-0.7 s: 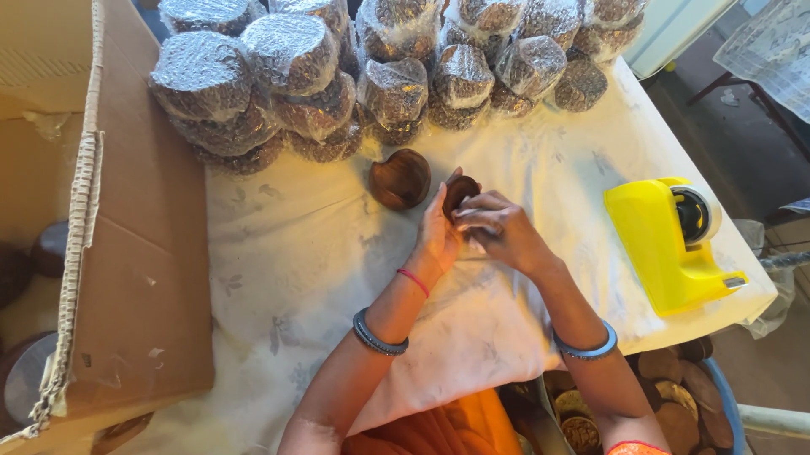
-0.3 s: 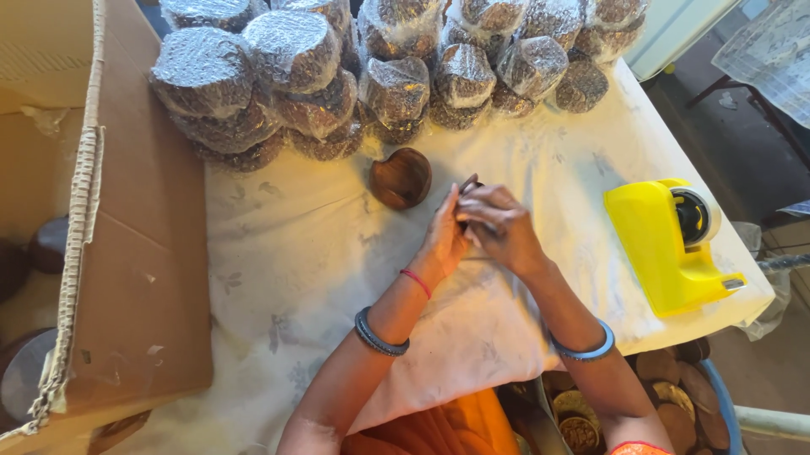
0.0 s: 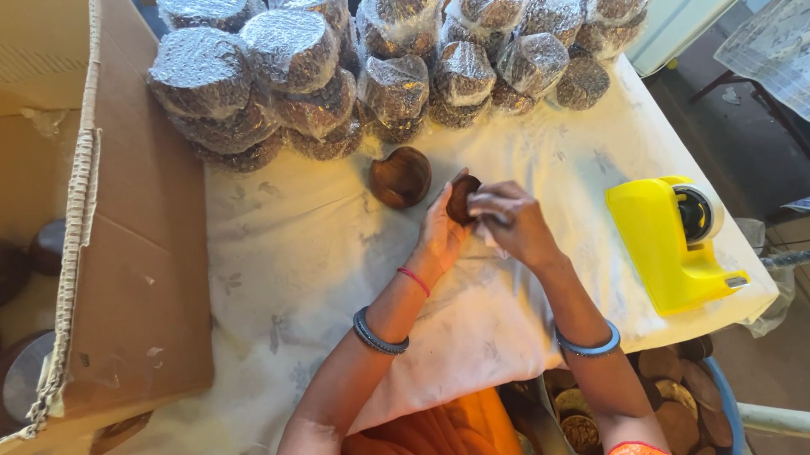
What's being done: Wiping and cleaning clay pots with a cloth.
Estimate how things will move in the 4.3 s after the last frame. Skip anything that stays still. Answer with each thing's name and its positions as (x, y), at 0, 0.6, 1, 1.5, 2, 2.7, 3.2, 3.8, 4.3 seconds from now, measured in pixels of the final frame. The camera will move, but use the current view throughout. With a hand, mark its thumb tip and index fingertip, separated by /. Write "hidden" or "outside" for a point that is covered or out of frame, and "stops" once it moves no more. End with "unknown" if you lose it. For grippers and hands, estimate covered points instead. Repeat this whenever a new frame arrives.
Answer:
small round brown clay dish: (463, 200) (462, 198) (468, 199) (468, 210) (470, 204) (462, 190) (452, 204) (456, 210) (451, 221)
pale pinkish-white wiping cloth: (489, 234) (480, 236) (473, 240) (483, 228) (492, 222) (491, 230) (486, 235) (471, 215) (451, 215)
left hand: (445, 183)/(465, 170) (443, 183)/(464, 171) (451, 183)/(477, 177) (461, 188)/(483, 179) (457, 187)/(480, 177) (441, 179)/(459, 163) (424, 176)/(445, 170) (430, 177)/(475, 175) (424, 176)/(464, 167)
right hand: (487, 218)/(471, 208) (476, 229)/(465, 218) (468, 227)/(457, 216) (481, 209)/(472, 195) (491, 205)/(483, 191) (483, 193)/(482, 182) (472, 224)/(467, 202) (467, 201)/(462, 167) (452, 214)/(443, 188)

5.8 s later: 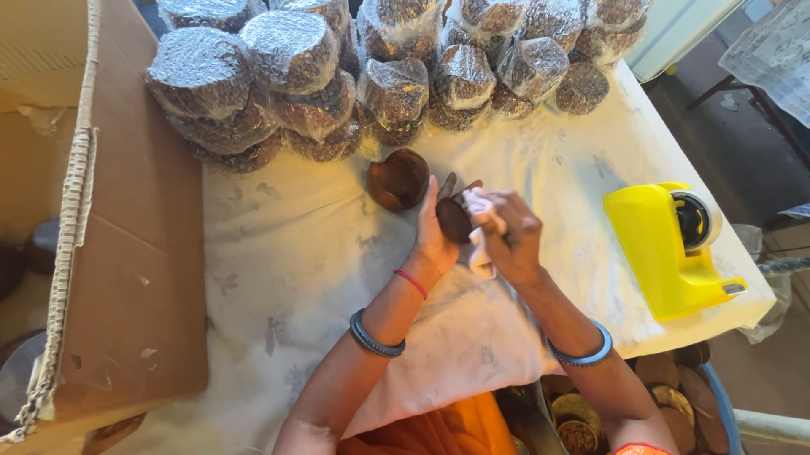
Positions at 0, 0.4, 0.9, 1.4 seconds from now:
pale pinkish-white wiping cloth: (482, 234) (445, 216) (436, 222) (440, 225)
left hand: (429, 178)/(459, 172) (431, 180)/(467, 170) (411, 174)/(442, 159) (417, 176)/(452, 164)
right hand: (481, 213)/(479, 196) (447, 224)/(444, 185) (439, 236)/(431, 199) (446, 232)/(433, 199)

